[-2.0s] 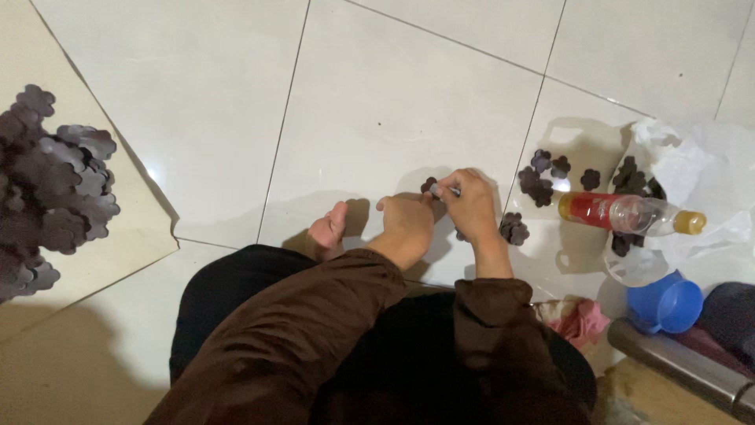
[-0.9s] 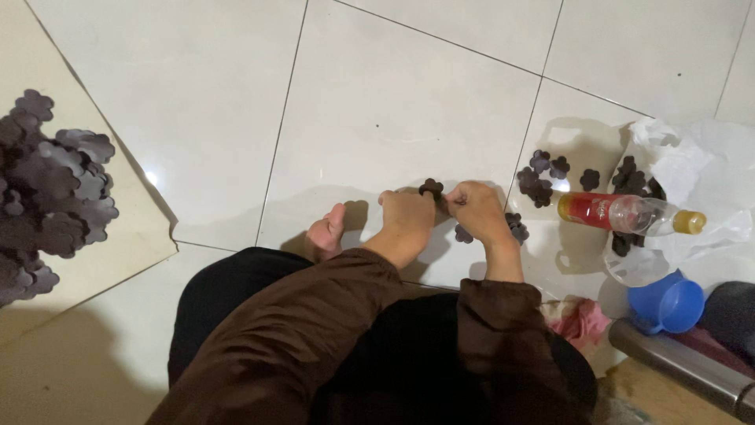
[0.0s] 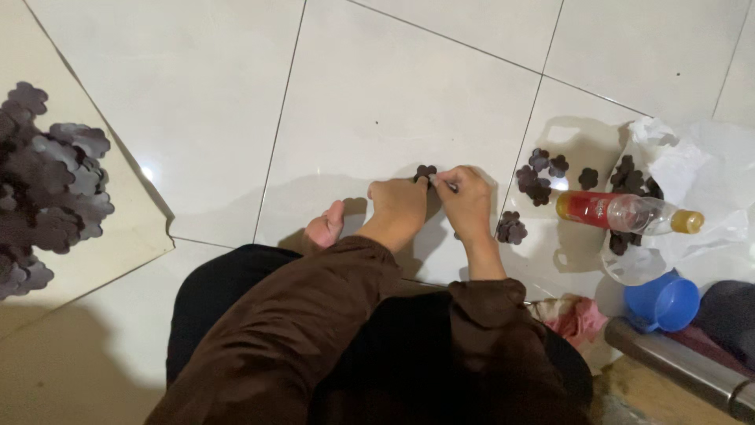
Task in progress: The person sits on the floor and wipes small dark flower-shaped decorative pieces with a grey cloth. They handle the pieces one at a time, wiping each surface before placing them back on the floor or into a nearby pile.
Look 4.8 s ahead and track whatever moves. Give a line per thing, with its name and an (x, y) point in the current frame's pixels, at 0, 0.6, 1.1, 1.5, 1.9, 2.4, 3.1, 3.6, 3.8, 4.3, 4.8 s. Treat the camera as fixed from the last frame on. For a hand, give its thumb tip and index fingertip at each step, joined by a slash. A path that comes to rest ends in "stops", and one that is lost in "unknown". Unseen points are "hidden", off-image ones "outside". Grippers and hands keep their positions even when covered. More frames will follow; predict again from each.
dark flower-shaped piece: (425, 174) (437, 185) (435, 194) (433, 202) (424, 197) (428, 195) (430, 193) (430, 195) (429, 195) (428, 197) (428, 202)
small grey cloth: (444, 183) (446, 189) (481, 183) (465, 188) (439, 200) (438, 206) (441, 208) (445, 196) (437, 197) (436, 193) (435, 201)
left hand: (409, 215)/(419, 177) (421, 184)/(422, 177) (417, 174)/(421, 165) (428, 195)/(417, 193) (422, 212)/(423, 207) (411, 239)/(421, 204) (410, 242)/(423, 201) (413, 243)/(422, 201) (414, 250)/(425, 201) (417, 246)/(426, 200) (421, 248)/(427, 202)
right hand: (436, 181)/(438, 182) (438, 190)/(437, 185) (478, 179)/(484, 179) (457, 186)/(460, 185) (434, 196)/(439, 191) (429, 198)/(436, 200) (433, 199)/(437, 197) (440, 188)/(441, 189) (434, 191)/(433, 190) stops

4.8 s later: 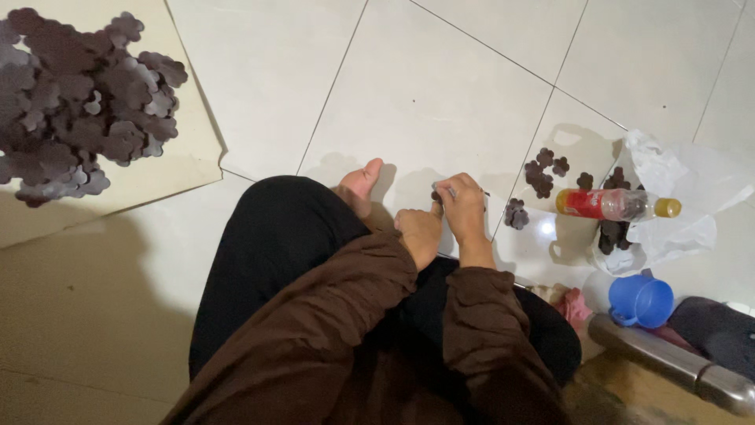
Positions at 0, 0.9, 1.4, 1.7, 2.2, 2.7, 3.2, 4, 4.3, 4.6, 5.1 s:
dark flower-shaped piece: (436, 196) (441, 192) (439, 190) (448, 197) (442, 195) (452, 192) (449, 182) stops
small grey cloth: (446, 191) (469, 187) (451, 196) (455, 200) (479, 191) (483, 190) (478, 192) (458, 199) (462, 189) stops
left hand: (425, 238)/(436, 196) (421, 246)/(433, 196) (420, 244)/(432, 195) (441, 190)/(439, 186) (438, 186)/(440, 180) (450, 187)/(450, 177) (442, 196)/(444, 190) (429, 228)/(443, 183) stops
right hand: (442, 183)/(442, 182) (458, 181)/(459, 179) (444, 192)/(448, 191) (449, 195)/(449, 189) (471, 182)/(473, 181) (476, 180)/(482, 178) (469, 184)/(474, 184) (450, 189)/(454, 190) (456, 182)/(459, 184) stops

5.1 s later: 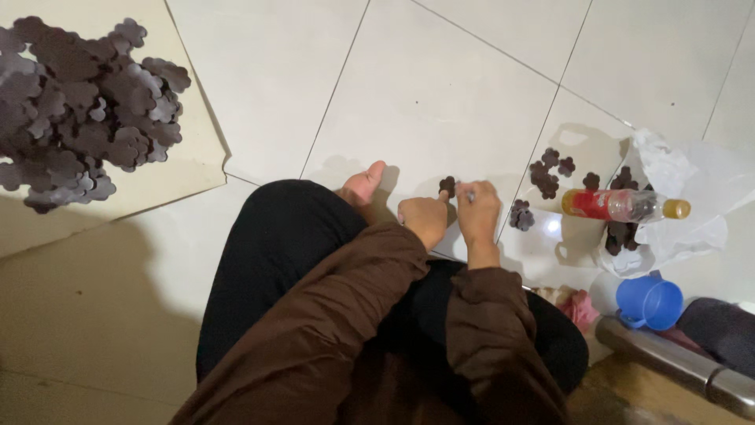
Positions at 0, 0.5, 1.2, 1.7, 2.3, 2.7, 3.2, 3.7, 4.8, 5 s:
small grey cloth: (464, 192) (461, 203) (460, 194) (457, 194) (469, 188) (475, 187) (458, 182) (447, 185) (458, 201) (466, 200)
left hand: (429, 231)/(444, 186) (431, 225)/(444, 185) (428, 224)/(444, 186) (434, 214)/(444, 183) (429, 220)/(445, 183) (432, 218)/(445, 183) (426, 232)/(443, 185) (427, 232)/(439, 198) (446, 209)/(445, 196) (443, 183)/(447, 175)
right hand: (457, 183)/(460, 186) (451, 192)/(454, 193) (453, 184)/(457, 186) (452, 184)/(455, 184) (463, 180)/(466, 179) (467, 180)/(470, 180) (452, 179)/(452, 175) (441, 181)/(440, 177) (454, 192)/(455, 190) (464, 190)/(464, 186)

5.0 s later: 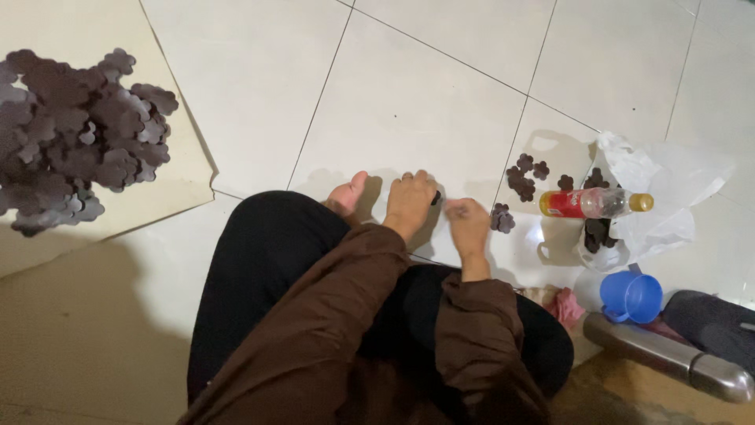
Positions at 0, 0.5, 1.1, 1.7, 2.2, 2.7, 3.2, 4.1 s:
dark flower-shaped piece: (435, 197) (441, 181) (450, 155) (267, 109) hidden hidden hidden hidden
dark flower-shaped piece: hidden (464, 217) (464, 217) (464, 217) (464, 217) (464, 217) (458, 211) (438, 189)
small grey cloth: (451, 208) (503, 206) (552, 241) (565, 233) (541, 227) (515, 221) (463, 216) (438, 209)
left hand: (427, 193)/(431, 185) (427, 190)/(429, 189) (438, 155)/(438, 159) (257, 115)/(264, 108) (103, 120)/(84, 116) (267, 114)/(261, 82) (414, 218)/(427, 206) (405, 227)/(416, 211)
right hand: (447, 198)/(448, 195) (513, 199)/(514, 194) (569, 228)/(568, 224) (584, 202)/(576, 201) (556, 164)/(552, 158) (525, 204)/(525, 195) (452, 209)/(455, 208) (434, 207)/(438, 206)

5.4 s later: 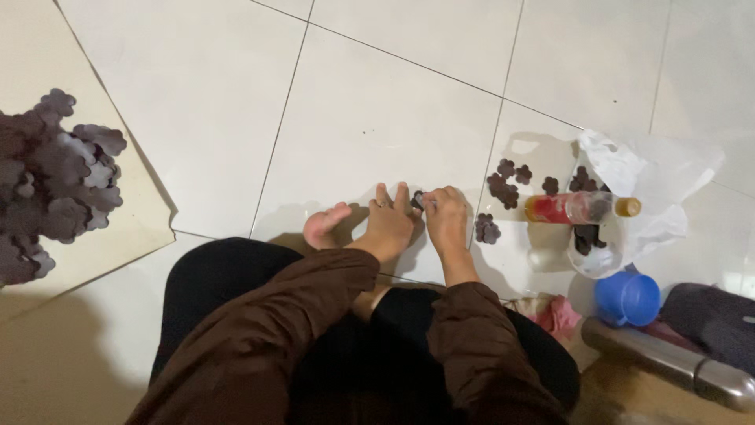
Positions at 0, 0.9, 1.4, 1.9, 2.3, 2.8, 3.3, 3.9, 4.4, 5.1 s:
dark flower-shaped piece: (419, 201) (421, 203) (418, 208) (420, 207) (422, 206) (421, 206) (422, 206) (423, 206) (425, 218) (423, 222)
small grey cloth: (425, 202) (427, 211) (427, 203) (431, 202) (434, 206) (436, 207) (434, 216) (450, 210) (448, 221) (431, 216)
left hand: (412, 226)/(418, 209) (405, 251)/(415, 212) (406, 259)/(419, 213) (404, 262)/(408, 225) (404, 263)/(414, 222) (402, 264)/(409, 224) (406, 260)/(412, 219) (402, 261)/(411, 220) (399, 263)/(411, 212) (401, 277)/(402, 256)
right hand: (425, 198)/(426, 196) (422, 207)/(423, 207) (422, 203)/(423, 203) (427, 202)/(431, 202) (429, 205)/(433, 206) (430, 206)/(434, 206) (425, 211)/(429, 211) (437, 209)/(440, 207) (444, 221)/(441, 218) (425, 217)/(429, 216)

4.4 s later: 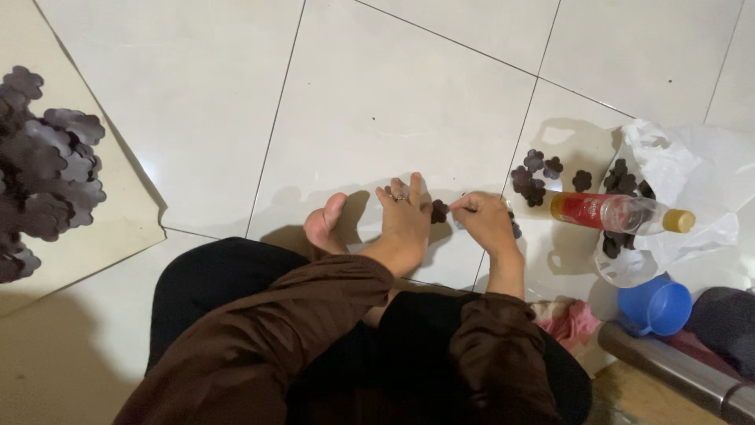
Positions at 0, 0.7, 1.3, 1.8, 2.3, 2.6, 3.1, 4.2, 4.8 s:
small grey cloth: (462, 209) (444, 204) (446, 199) (449, 204) (446, 213) (445, 211) (446, 201) (445, 200) (470, 198)
left hand: (408, 253)/(422, 199) (409, 267)/(411, 243) (412, 268)/(420, 239) (414, 265)/(417, 246) (416, 265)/(420, 241) (414, 265)/(417, 251) (412, 266)/(415, 256) (415, 263)/(417, 252) (418, 260)/(418, 243)
right hand: (457, 209)/(455, 206) (437, 205)/(441, 203) (437, 201)/(443, 200) (445, 205)/(448, 204) (439, 208)/(442, 206) (435, 208)/(439, 206) (434, 203)/(438, 201) (440, 201)/(444, 199) (457, 198)/(461, 198)

